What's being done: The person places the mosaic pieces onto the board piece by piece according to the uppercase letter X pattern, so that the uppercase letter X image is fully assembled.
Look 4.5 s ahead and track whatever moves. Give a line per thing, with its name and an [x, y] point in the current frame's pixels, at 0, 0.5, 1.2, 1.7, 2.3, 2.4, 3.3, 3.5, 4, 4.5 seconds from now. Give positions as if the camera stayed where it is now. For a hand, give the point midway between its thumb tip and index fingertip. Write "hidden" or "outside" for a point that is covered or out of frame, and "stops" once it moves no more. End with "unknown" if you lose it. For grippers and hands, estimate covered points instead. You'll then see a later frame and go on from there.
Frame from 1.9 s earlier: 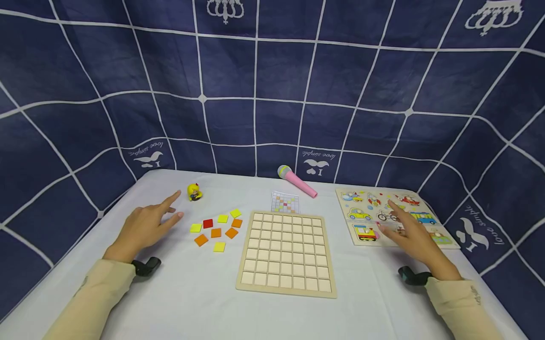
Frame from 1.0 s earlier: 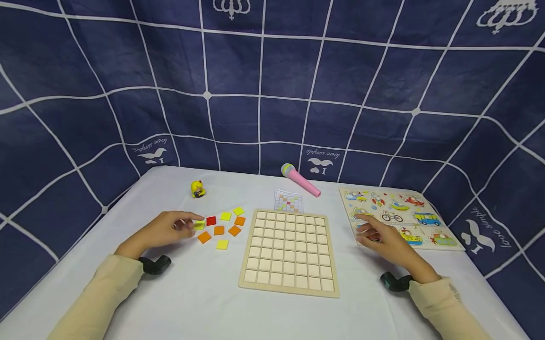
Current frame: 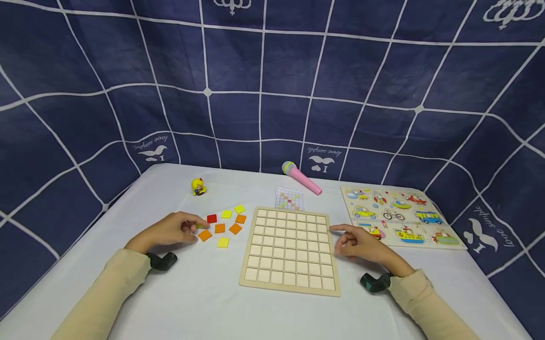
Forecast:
orange square mosaic tile: [205, 235] [205, 235] [208, 230] [218, 224] [239, 217] [243, 215] [267, 215] [271, 218] stops
left hand: [197, 237] [198, 237] [199, 234] [209, 228] [231, 220] [234, 219] [261, 219] [265, 221] stops

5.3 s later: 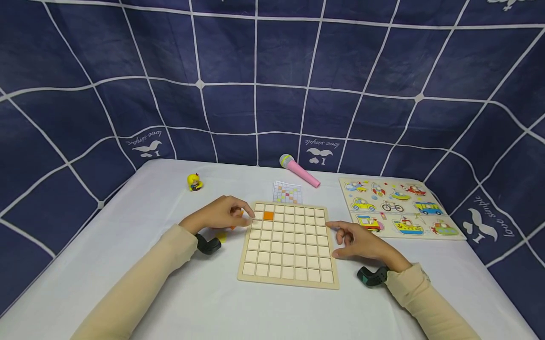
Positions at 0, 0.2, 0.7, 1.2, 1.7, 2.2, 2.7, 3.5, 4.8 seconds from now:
yellow square mosaic tile: [221, 238] [221, 238] [221, 238] [221, 238] [223, 238] [226, 239] [229, 238] [245, 228] [295, 219]
left hand: [247, 223] [240, 227] [219, 235] [215, 238] [216, 240] [219, 243] [220, 243] [237, 233] [291, 221]

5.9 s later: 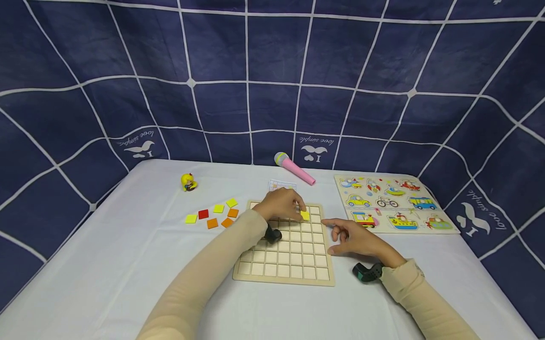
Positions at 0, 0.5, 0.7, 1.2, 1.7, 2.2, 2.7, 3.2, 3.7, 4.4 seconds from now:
orange square mosaic tile: [212, 223] [212, 223] [212, 223] [212, 223] [212, 223] [212, 223] [212, 223] [212, 223] [216, 225] [227, 221]
left hand: [302, 218] [302, 221] [301, 220] [288, 219] [266, 221] [228, 215] [209, 215] [204, 224] [207, 229] [217, 226]

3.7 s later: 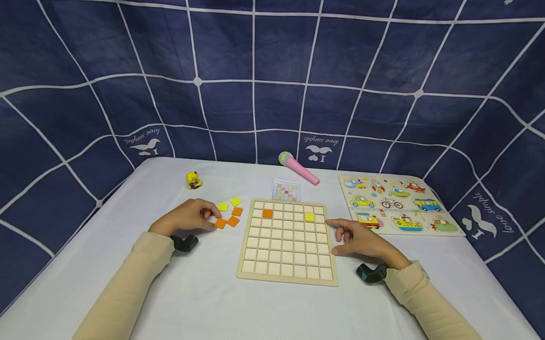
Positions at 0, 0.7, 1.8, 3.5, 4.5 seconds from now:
orange square mosaic tile: [221, 223] [231, 220] [265, 218] [278, 222] [277, 223]
left hand: [211, 227] [222, 224] [257, 221] [272, 226] [244, 214]

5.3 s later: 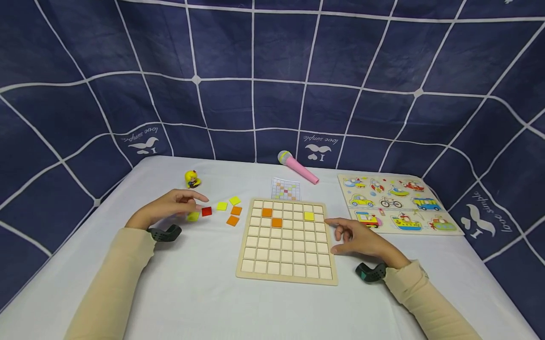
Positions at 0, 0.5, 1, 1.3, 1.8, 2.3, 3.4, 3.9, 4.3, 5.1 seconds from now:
yellow square mosaic tile: [193, 216] [193, 216] [194, 216] [194, 215] [195, 211] [200, 206] [224, 209] [241, 210] [252, 209] [282, 216]
left hand: [197, 206] [184, 215] [184, 218] [184, 218] [186, 215] [193, 211] [216, 213] [233, 214] [245, 214] [276, 220]

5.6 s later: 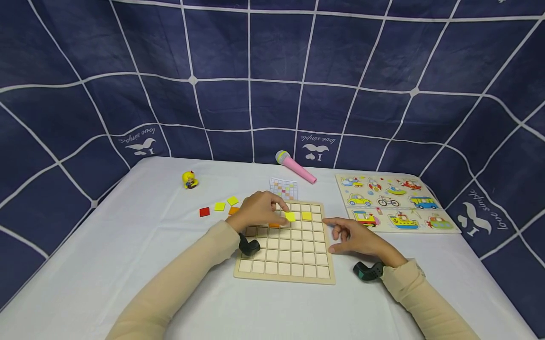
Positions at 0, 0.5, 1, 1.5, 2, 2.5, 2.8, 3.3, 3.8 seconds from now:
left hand: [285, 220] [291, 226] [292, 228] [285, 218] [265, 212] [233, 215] [215, 209] [197, 207] [198, 213]

